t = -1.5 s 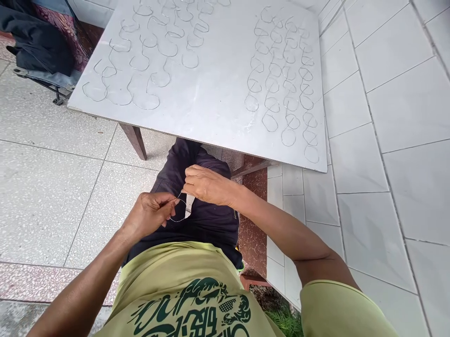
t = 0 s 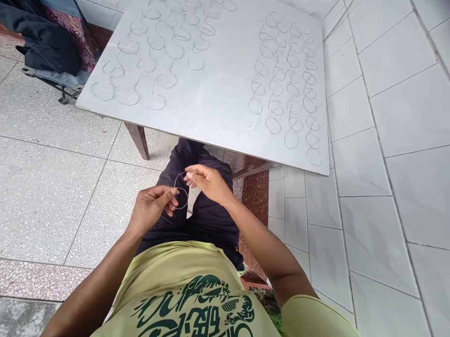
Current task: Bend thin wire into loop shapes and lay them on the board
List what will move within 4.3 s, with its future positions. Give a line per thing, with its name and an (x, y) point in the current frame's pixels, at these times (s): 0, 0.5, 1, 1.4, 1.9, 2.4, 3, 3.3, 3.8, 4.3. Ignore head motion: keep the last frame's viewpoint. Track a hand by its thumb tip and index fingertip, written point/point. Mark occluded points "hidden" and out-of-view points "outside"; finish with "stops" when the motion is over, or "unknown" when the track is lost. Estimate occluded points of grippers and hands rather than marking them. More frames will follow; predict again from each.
thin bent wire piece: (181, 193) (180, 202) (179, 201) (177, 192) (182, 202) (183, 201) (183, 197) (181, 193) (178, 187) (182, 188)
left hand: (178, 191)/(179, 196) (178, 198)/(179, 204) (177, 198)/(179, 203) (178, 193)/(179, 197) (184, 197)/(183, 203) (183, 193)/(183, 199) (181, 194)/(183, 199) (176, 190)/(181, 190) (171, 184)/(175, 183) (180, 194)/(182, 188)
right hand: (187, 177)/(183, 175) (186, 178)/(179, 181) (190, 175)/(180, 181) (183, 190)/(182, 196) (177, 189)/(177, 189) (179, 187)/(177, 185) (188, 174)/(177, 183) (184, 189)/(187, 200) (181, 193)/(179, 197) (191, 189)/(181, 185)

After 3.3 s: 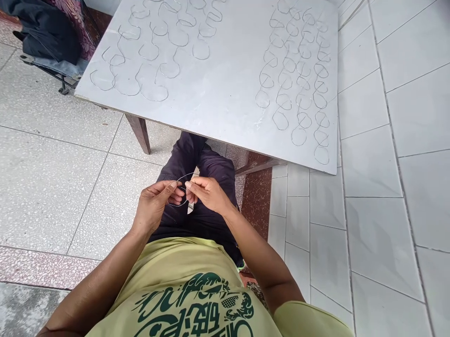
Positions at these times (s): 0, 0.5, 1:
left hand: (177, 184)/(182, 185) (172, 179)/(176, 177) (181, 189)/(183, 182)
right hand: (186, 183)/(188, 195) (182, 187)/(180, 192) (192, 183)/(182, 179)

